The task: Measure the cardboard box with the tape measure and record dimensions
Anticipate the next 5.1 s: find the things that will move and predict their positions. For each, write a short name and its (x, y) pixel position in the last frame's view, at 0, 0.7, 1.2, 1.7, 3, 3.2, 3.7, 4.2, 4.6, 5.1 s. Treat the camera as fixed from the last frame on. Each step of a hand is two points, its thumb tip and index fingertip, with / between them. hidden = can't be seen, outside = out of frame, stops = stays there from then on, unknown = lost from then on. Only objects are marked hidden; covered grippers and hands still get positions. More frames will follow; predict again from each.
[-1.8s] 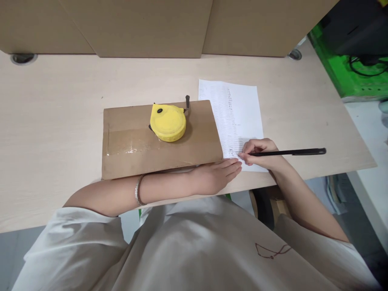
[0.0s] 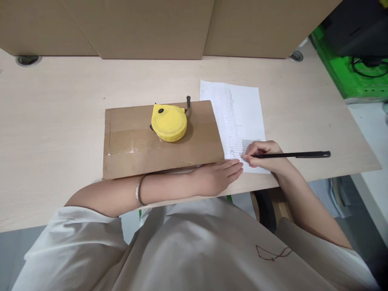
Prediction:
flat brown cardboard box: (162, 140) (162, 140) (162, 140) (162, 140) (162, 140) (162, 140) (168, 138) (164, 138) (145, 104) (170, 110)
yellow tape measure: (169, 123) (169, 123) (169, 123) (169, 123) (169, 123) (169, 123) (218, 85) (252, 97) (220, 38) outside
black pen: (287, 155) (290, 154) (292, 155) (292, 154) (236, 121) (236, 120) (235, 117) stops
left hand: (228, 177)/(241, 170) (228, 177)/(240, 170) (228, 177)/(241, 170) (228, 177)/(240, 170) (209, 181)/(230, 170) (126, 136)/(129, 118) (119, 123)/(122, 117) unknown
right hand: (236, 159)/(250, 160) (237, 158)/(252, 159) (238, 158)/(254, 160) (239, 158)/(254, 160) (231, 120)/(240, 130) (212, 114)/(222, 109) (206, 113)/(208, 96) (247, 87)/(223, 101) (193, 29)/(185, 48) outside/(179, 6)

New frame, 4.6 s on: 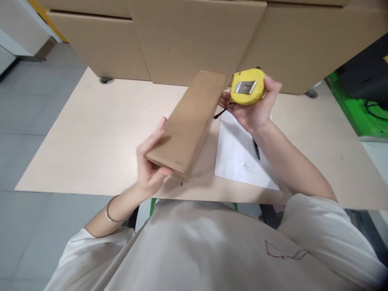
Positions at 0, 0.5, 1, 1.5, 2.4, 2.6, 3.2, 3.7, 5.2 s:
flat brown cardboard box: (191, 121) (206, 127) (205, 134) (206, 136) (190, 128) (172, 132) (202, 143) hidden hidden
yellow tape measure: (248, 86) (242, 67) (200, 75) (234, 81) (233, 72) (233, 68) (210, 100) (187, 105) (195, 95)
left hand: (171, 174)/(161, 135) (209, 187)/(199, 153) (195, 89)/(197, 66) (198, 98)/(202, 75) (185, 95)/(173, 66) (170, 101)/(154, 77) (190, 118)/(186, 101) unknown
right hand: (231, 81)/(219, 84) (237, 70)/(223, 65) (180, 56)/(192, 88) (223, 68)/(227, 87) unknown

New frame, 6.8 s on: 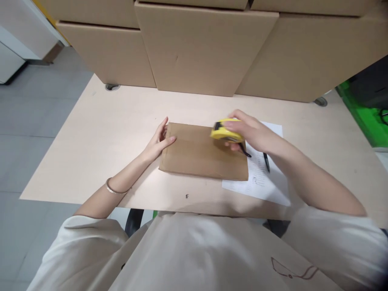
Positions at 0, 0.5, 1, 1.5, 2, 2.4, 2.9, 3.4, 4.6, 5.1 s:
yellow tape measure: (228, 130) (178, 125) (262, 136) (262, 133) (190, 133) (193, 132) stops
black pen: (266, 158) (266, 158) (266, 158) (266, 158) (266, 158) (266, 158) (269, 151) (293, 191) (299, 190) (299, 190)
left hand: (175, 138)/(169, 116) (176, 137)/(177, 119) (175, 138)/(175, 119) (173, 137)/(172, 116) (171, 152)/(163, 110) (170, 146)/(166, 112) (228, 203)/(237, 205) (244, 209)/(251, 193) stops
right hand: (218, 124)/(226, 127) (160, 117)/(182, 131) (257, 127)/(264, 135) (251, 126)/(255, 133) (185, 145)/(189, 129) (241, 122)/(244, 119) (263, 154)/(266, 165) (253, 181)/(263, 182) (251, 183)/(264, 190) (253, 184)/(266, 191)

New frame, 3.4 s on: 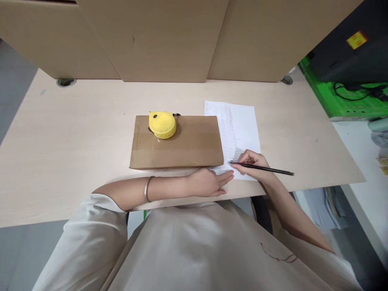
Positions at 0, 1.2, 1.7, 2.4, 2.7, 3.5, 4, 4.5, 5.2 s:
black pen: (262, 167) (267, 166) (267, 166) (268, 165) (269, 166) (271, 165) stops
right hand: (230, 165)/(240, 164) (229, 167)/(242, 171) (231, 167)/(243, 172) (230, 167)/(244, 172) (231, 166)/(244, 172) (234, 166)/(247, 172) stops

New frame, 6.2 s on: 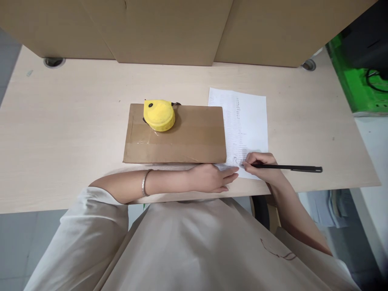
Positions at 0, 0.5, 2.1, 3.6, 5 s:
flat brown cardboard box: (176, 133) (176, 133) (172, 135) hidden (167, 133)
yellow tape measure: (159, 115) (159, 115) (238, 120) (154, 48) (158, 30)
black pen: (283, 167) (247, 125) hidden (246, 113) (246, 113)
left hand: (227, 189)/(235, 176) (228, 188)/(237, 175) (118, 104)/(142, 109) unknown
right hand: (237, 164)/(253, 170) (237, 134)/(251, 146) (242, 106)/(231, 115) (119, 30)/(154, 58) outside/(152, 36)

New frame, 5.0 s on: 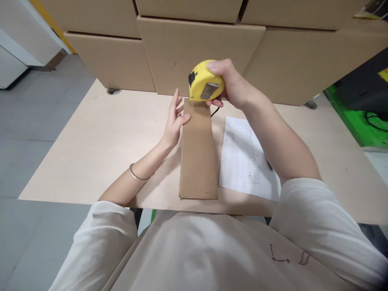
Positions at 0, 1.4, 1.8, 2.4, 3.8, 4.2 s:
flat brown cardboard box: (198, 146) (201, 158) stops
yellow tape measure: (206, 82) (213, 125) (190, 116) (207, 120) (190, 113) (221, 107)
left hand: (190, 113)/(180, 91) (186, 140)/(181, 124) unknown
right hand: (200, 60)/(200, 84) (211, 114)/(210, 125) (181, 103)/(188, 116) (199, 111)/(208, 120) (180, 107)/(191, 115) (217, 99)/(218, 109)

